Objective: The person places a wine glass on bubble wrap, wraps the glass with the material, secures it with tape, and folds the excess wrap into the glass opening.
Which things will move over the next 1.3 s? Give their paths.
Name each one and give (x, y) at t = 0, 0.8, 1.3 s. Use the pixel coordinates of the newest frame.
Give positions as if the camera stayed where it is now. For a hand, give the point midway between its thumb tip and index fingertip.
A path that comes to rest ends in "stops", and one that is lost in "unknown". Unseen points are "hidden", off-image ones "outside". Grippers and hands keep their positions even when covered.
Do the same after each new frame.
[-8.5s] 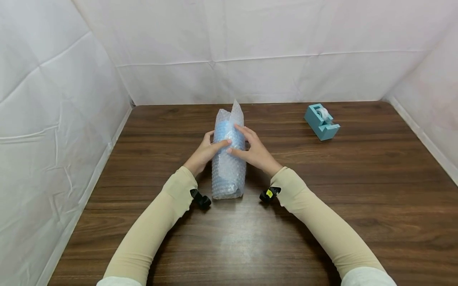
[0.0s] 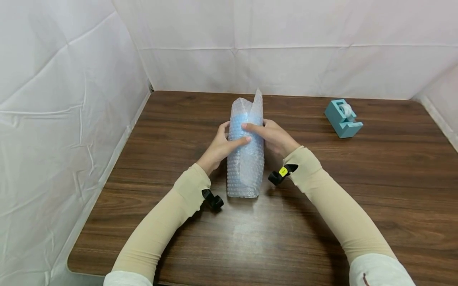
bubble-wrapped blue wine glass: (245, 149) (253, 122) (257, 116)
left hand: (241, 129) (248, 115) (250, 118)
right hand: (246, 124) (257, 105) (261, 110)

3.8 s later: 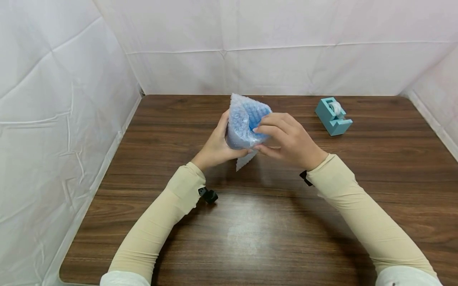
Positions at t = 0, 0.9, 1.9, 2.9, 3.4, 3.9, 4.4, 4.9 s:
bubble-wrapped blue wine glass: (248, 131) (250, 135) stops
left hand: (247, 130) (250, 132) (248, 131) (247, 144) (243, 149) (246, 141) (248, 141) (245, 133)
right hand: (257, 138) (257, 137) (259, 128) (261, 127) (257, 131) (255, 130) (255, 129) (260, 122)

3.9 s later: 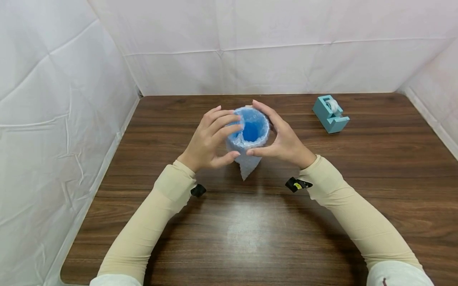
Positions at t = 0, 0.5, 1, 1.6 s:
right hand: (252, 129) (252, 128) (257, 121) (260, 118)

